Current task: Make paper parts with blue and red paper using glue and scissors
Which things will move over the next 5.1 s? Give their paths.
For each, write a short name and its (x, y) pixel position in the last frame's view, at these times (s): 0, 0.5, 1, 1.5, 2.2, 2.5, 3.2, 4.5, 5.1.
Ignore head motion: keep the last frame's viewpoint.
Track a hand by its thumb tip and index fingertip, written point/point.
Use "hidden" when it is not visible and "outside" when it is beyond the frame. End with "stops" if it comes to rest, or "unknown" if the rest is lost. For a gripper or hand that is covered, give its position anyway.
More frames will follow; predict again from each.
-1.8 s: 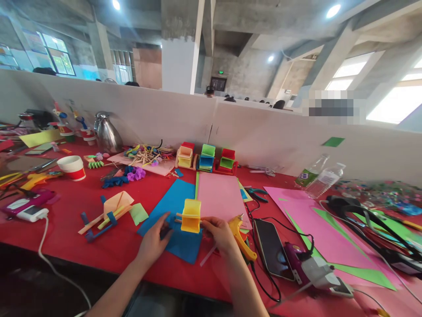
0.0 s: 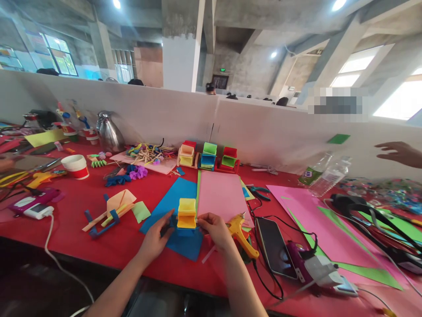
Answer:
yellow and blue paper wheel: (187, 217) (181, 214) (178, 216) (175, 214) (184, 214) (185, 219) (183, 219) (179, 218) (179, 216)
wooden stick with blue paper stand: (175, 223) (192, 228) (192, 228) (192, 228) (192, 228) hidden hidden (190, 224) (191, 222)
left hand: (172, 226)/(173, 210) (168, 215)/(171, 208) (166, 215)/(169, 209) (164, 214)/(167, 209) (171, 217)/(174, 210) (172, 217)/(172, 208) (171, 216)/(171, 213) (171, 210)/(169, 213) (169, 209)/(167, 211)
right hand: (197, 219)/(199, 221) (198, 216)/(195, 218) (193, 236)/(191, 230) (194, 233)/(193, 238) (208, 225)/(206, 218) (194, 223)/(194, 224) (191, 226)/(191, 229) (201, 236)/(193, 222) (195, 229)/(191, 226)

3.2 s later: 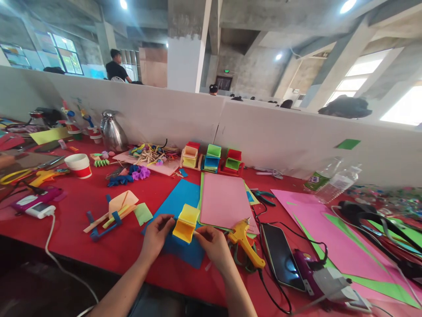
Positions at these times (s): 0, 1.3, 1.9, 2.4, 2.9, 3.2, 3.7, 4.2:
yellow and blue paper wheel: (186, 224) (182, 222) (182, 220) (181, 224) (186, 214) (188, 208) (189, 204) (194, 195)
wooden stick with blue paper stand: hidden (194, 230) (195, 229) (195, 237) (200, 220) (201, 212) (203, 208) (208, 201)
yellow hot glue gun: (245, 241) (245, 241) (245, 241) (245, 241) (245, 241) (245, 241) (246, 233) (241, 223)
left hand: (174, 220)/(174, 217) (174, 214)/(172, 217) (172, 213)/(170, 215) (171, 218)/(169, 218) (176, 207)/(174, 208) (178, 201)/(177, 203) (180, 198)/(178, 198) (186, 187)/(184, 190)
right hand: (194, 232)/(194, 235) (204, 242)/(196, 227) (199, 235)/(194, 232) (204, 234)/(198, 237) (206, 225)/(201, 221) (205, 218)/(200, 217) (234, 248)/(231, 248) unknown

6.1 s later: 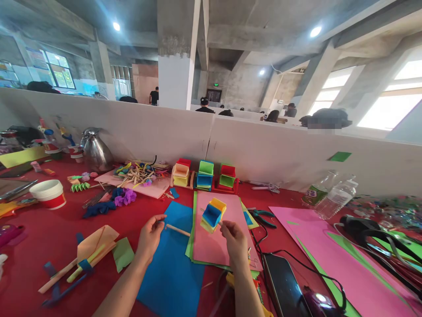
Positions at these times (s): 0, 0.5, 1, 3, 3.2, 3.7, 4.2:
yellow and blue paper wheel: (212, 216) (209, 222) (211, 220) (191, 207) stops
wooden stick with blue paper stand: (175, 229) (174, 235) (180, 238) (180, 238) (180, 238) (175, 236) (173, 240)
yellow hot glue gun: (232, 282) (232, 282) (232, 282) (232, 282) (232, 282) (242, 276) (255, 275)
left hand: (167, 220)/(167, 216) (162, 226)/(162, 223) (204, 224)/(206, 215) (184, 209)/(177, 198) (172, 208)/(170, 194) (168, 226)/(166, 222) (166, 222)/(165, 217)
right hand: (221, 222)/(222, 224) (216, 226)/(217, 226) (220, 227)/(219, 225) (202, 205)/(203, 201) (222, 219)/(220, 212) (249, 291)/(250, 274) (259, 290)/(258, 276)

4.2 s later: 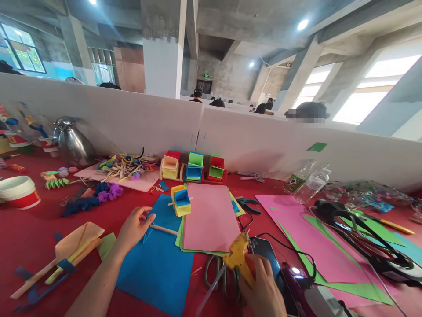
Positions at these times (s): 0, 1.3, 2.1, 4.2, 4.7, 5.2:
yellow and blue paper wheel: (181, 200) (181, 200) (181, 200) (181, 200) (181, 200) (162, 210)
yellow hot glue gun: (239, 256) (237, 268) stops
red paper piece: hidden hidden hidden (220, 194) (216, 214) (213, 217)
yellow paper pieces: (237, 206) hidden (230, 201) (238, 182) (235, 206) hidden
stack of pink and green sheets: (210, 217) (212, 219) (215, 219) (218, 225) (209, 224) (199, 226)
left hand: (154, 214)/(153, 210) (190, 252)/(190, 237) (209, 222)/(212, 204) (213, 201)/(213, 196) (203, 210)/(194, 195) (154, 200)/(151, 195)
right hand: (243, 269)/(242, 256) (226, 202)/(227, 200) (231, 200)/(233, 198) (238, 173)/(240, 170) (233, 190)/(232, 189) unknown

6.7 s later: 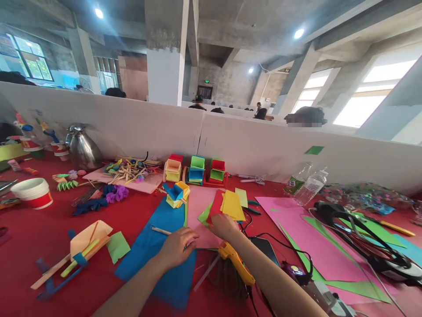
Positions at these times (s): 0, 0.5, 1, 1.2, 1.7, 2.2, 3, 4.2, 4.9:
red paper piece: (216, 205) (214, 205) (213, 203) (212, 203) (203, 209) (179, 265) (167, 277) (173, 291) (173, 291)
green paper strip: (206, 215) (206, 215) (206, 215) (206, 215) (206, 215) (206, 215) (206, 215) (213, 210) (214, 222)
left hand: (196, 242)/(201, 239) (192, 239)/(197, 237) (191, 236)/(195, 235) (191, 236)/(195, 235) (187, 241)/(189, 219) (156, 278)/(163, 274) (149, 310)/(158, 285) (153, 306)/(163, 287) (154, 304)/(164, 284)
right hand: (209, 225)/(212, 223) (206, 227)/(207, 221) (211, 222)/(212, 217) (215, 217)/(217, 215) (221, 234)/(212, 236) (220, 268)/(205, 273) (210, 261)/(208, 258) (207, 223)/(208, 217) (215, 210)/(220, 219)

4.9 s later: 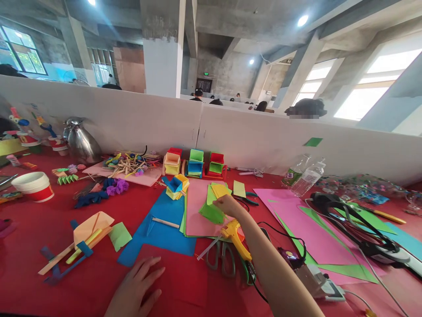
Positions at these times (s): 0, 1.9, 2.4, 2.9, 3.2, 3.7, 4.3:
red paper piece: (175, 273) (175, 273) (177, 255) (171, 263) hidden hidden hidden
green paper strip: (213, 212) (169, 279) (208, 264) (186, 275) (172, 282) (166, 294) (162, 299)
left hand: (157, 287)/(166, 269) (139, 310)/(147, 270) (155, 254)/(157, 245) (153, 255)/(154, 251) (146, 273)/(151, 274) (132, 275)/(148, 266) (126, 292)/(145, 294)
right hand: (215, 201)/(220, 209) (204, 303)/(199, 302) (202, 268)/(201, 262) (199, 272)/(195, 270) (200, 290)/(193, 292) (199, 293)/(189, 296) (198, 301)/(184, 298)

